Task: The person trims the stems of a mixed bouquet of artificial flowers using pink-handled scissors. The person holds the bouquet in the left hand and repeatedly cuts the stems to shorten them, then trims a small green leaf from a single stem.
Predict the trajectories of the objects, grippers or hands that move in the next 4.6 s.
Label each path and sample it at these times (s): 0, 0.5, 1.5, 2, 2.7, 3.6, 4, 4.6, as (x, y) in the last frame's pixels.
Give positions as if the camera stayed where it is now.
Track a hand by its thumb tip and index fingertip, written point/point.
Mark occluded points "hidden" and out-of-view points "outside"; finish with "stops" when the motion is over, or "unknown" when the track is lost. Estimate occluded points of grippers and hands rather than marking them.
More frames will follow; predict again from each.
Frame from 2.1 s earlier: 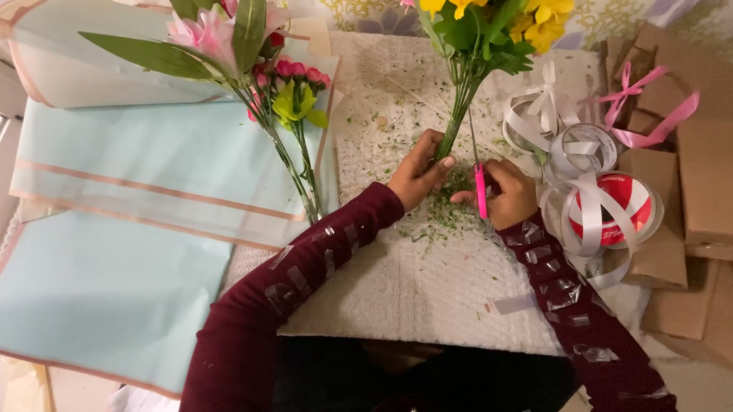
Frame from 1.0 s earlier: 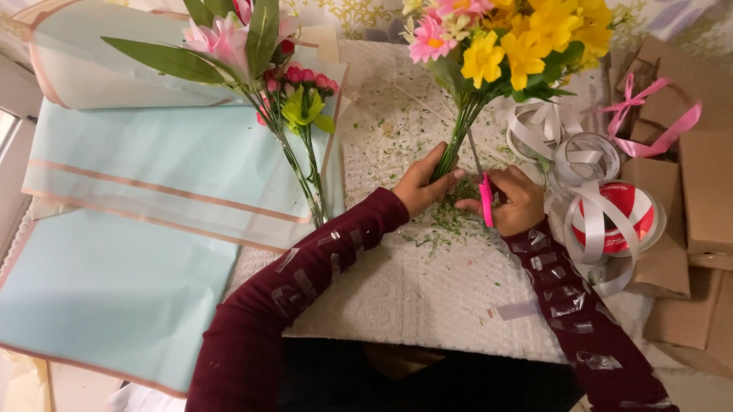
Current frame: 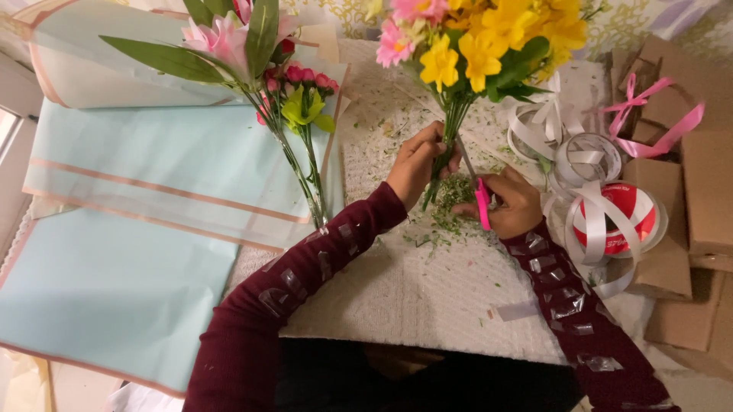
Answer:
yellow and pink artificial flower bouquet: (466, 66) (463, 65) (442, 54) (433, 55) (463, 60) (467, 63) (471, 64) (492, 60)
pink-handled scissors: (478, 184) (477, 185) (476, 183) (477, 183) (479, 181) (477, 182) (483, 179) (491, 177)
left hand: (445, 147)/(455, 149) (436, 129)/(453, 149) (428, 127)/(439, 138) (426, 126)/(443, 142) (443, 138)/(473, 139) (442, 141)/(470, 144) (440, 141)/(467, 152) (451, 162)/(462, 162)
right hand: (451, 207)/(471, 182) (450, 208)/(470, 184) (453, 205)/(471, 184) (453, 206)/(472, 186) (451, 207)/(475, 185) (447, 209)/(474, 186) (453, 201)/(478, 180) (461, 193)/(484, 178)

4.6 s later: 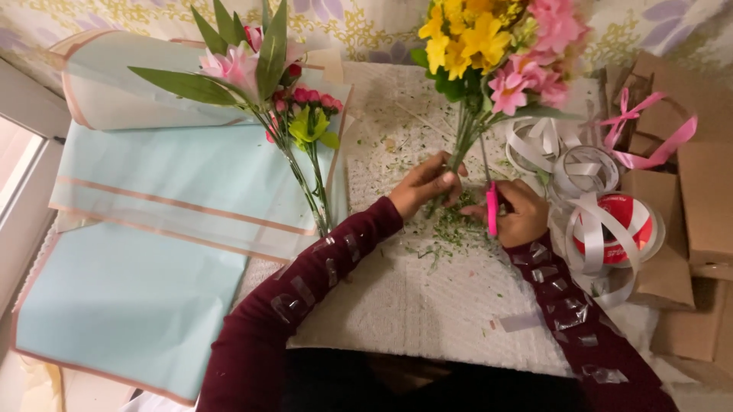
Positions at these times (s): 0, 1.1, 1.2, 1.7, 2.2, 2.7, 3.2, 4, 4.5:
yellow and pink artificial flower bouquet: (486, 80) (461, 62) (464, 59) (450, 54) (472, 62) (489, 63) (501, 69) (488, 78) (483, 81)
pink-handled scissors: (490, 190) (480, 189) (479, 188) (472, 191) (471, 196) (471, 193) (488, 184) stops
left hand: (450, 176)/(461, 175) (453, 172)/(452, 164) (450, 171)/(449, 159) (438, 156)/(437, 155) (434, 151)/(423, 151) (422, 153)/(431, 140) (446, 168)/(444, 153) (455, 181)/(460, 151) (455, 182)/(458, 155)
right hand: (462, 206)/(483, 191) (454, 213)/(478, 193) (454, 211)/(479, 193) (456, 212)/(473, 198) (456, 214)/(471, 200) (456, 208)/(470, 197) (471, 194)/(486, 189) stops

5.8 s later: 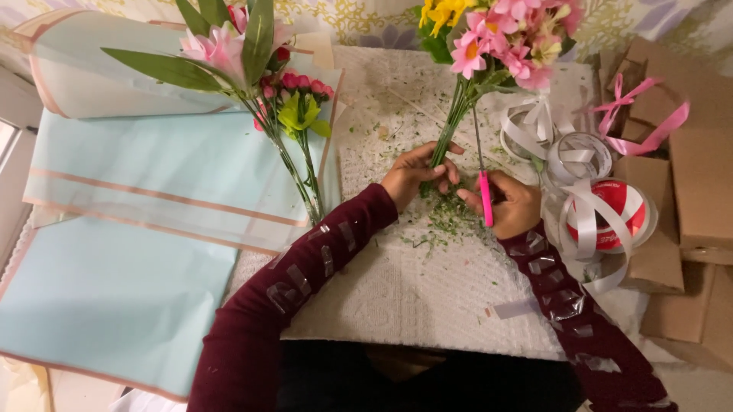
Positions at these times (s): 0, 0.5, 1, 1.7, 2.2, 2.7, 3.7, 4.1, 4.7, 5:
yellow and pink artificial flower bouquet: (483, 59) (467, 68) (435, 64) (479, 84) (455, 70) (468, 76) (464, 66) (478, 73) (463, 69) (464, 69)
pink-handled scissors: (482, 175) (469, 186) (468, 188) (475, 187) (473, 187) (472, 186) (468, 187) (461, 189) (464, 190) (469, 190)
left hand: (447, 166)/(461, 150) (434, 179)/(433, 172) (421, 177)/(420, 166) (438, 186)/(437, 182) (432, 180)/(431, 171) stops
right hand: (460, 191)/(477, 189) (446, 212)/(458, 207) (446, 218)/(452, 210) (446, 201)/(470, 187) (450, 198)/(471, 193) (450, 197)/(469, 191) (440, 207)/(464, 199) (439, 217)/(452, 210) (439, 208)/(460, 195) (443, 206)/(463, 200)

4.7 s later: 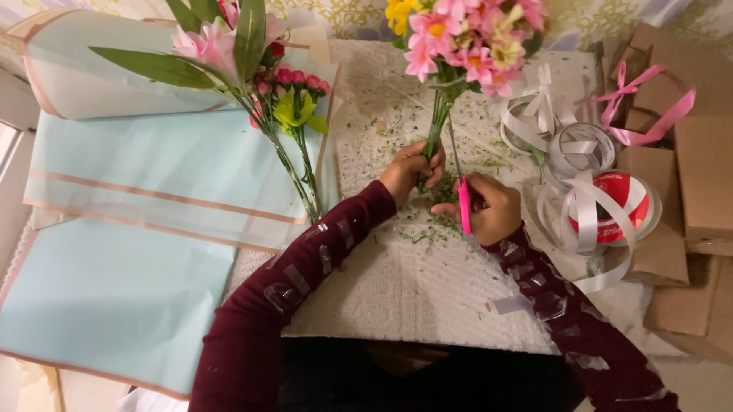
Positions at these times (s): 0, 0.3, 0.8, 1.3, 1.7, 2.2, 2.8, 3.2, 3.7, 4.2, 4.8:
yellow and pink artificial flower bouquet: (458, 59) (459, 60) (463, 60) (459, 53) (454, 54) (456, 52) (458, 52) (458, 53) (458, 54) (469, 54) (469, 47)
pink-handled scissors: (462, 183) (467, 183) (472, 179) stops
right hand: (437, 202)/(458, 189) (440, 200)/(461, 194) (444, 191)/(470, 186) (453, 182)/(482, 177) (444, 189)/(474, 185) (440, 199)/(458, 196) (445, 197)/(456, 190) (446, 202)/(456, 193) (446, 207)/(456, 194) (445, 199)/(459, 189) (447, 204)/(454, 193)

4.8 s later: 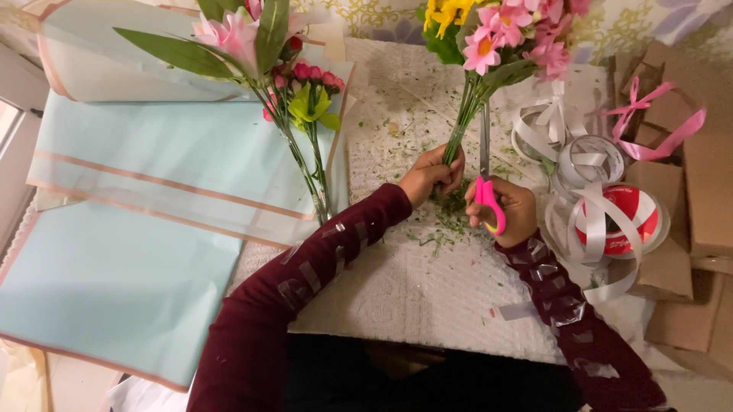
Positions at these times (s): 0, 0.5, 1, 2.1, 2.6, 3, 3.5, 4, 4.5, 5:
yellow and pink artificial flower bouquet: (490, 55) (485, 57) (467, 54) (502, 52) (495, 46) (466, 31) (473, 33) (474, 37) (498, 44) (493, 49)
pink-handled scissors: (483, 181) (476, 182) (473, 181) (521, 155) (519, 149) (505, 155) (478, 161) (488, 165) (509, 157) (506, 146)
left hand: (453, 180)/(455, 169) (449, 179)/(453, 170) (447, 176)/(447, 164) (451, 181)/(451, 175) (449, 179)/(446, 172) (447, 146)/(454, 157) (446, 141)/(462, 154) (446, 142)/(454, 158) (456, 150)/(458, 164) (448, 143)/(466, 160)
right hand: (458, 209)/(465, 199) (452, 205)/(469, 193) (446, 201)/(469, 189) (502, 177)/(525, 152) (511, 175)/(511, 153) (474, 187)/(483, 161) (448, 184)/(464, 168) (475, 190)/(468, 181) (493, 189)/(495, 177) (481, 160)/(511, 148)

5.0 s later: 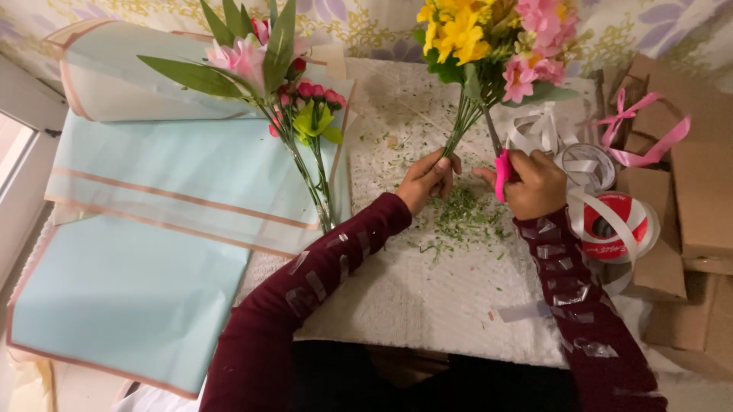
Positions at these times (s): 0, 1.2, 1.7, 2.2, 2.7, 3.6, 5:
yellow and pink artificial flower bouquet: (483, 66) (469, 63) (471, 65) (471, 66) (464, 64) (459, 71) (463, 66)
pink-handled scissors: (500, 156) (466, 179) (479, 175) (490, 166) (486, 164) (469, 179) (467, 180)
left hand: (444, 154)/(462, 170) (440, 154)/(455, 166) (447, 157)/(455, 166) (452, 160)/(455, 169) (456, 165)/(456, 168) (447, 159)/(441, 162) (436, 154)/(441, 147)
right hand: (477, 169)/(505, 158) (441, 196)/(456, 192) (456, 182)/(473, 183) (478, 169)/(497, 171) (489, 169)/(499, 175) (454, 186)/(471, 182) (443, 194)/(466, 190)

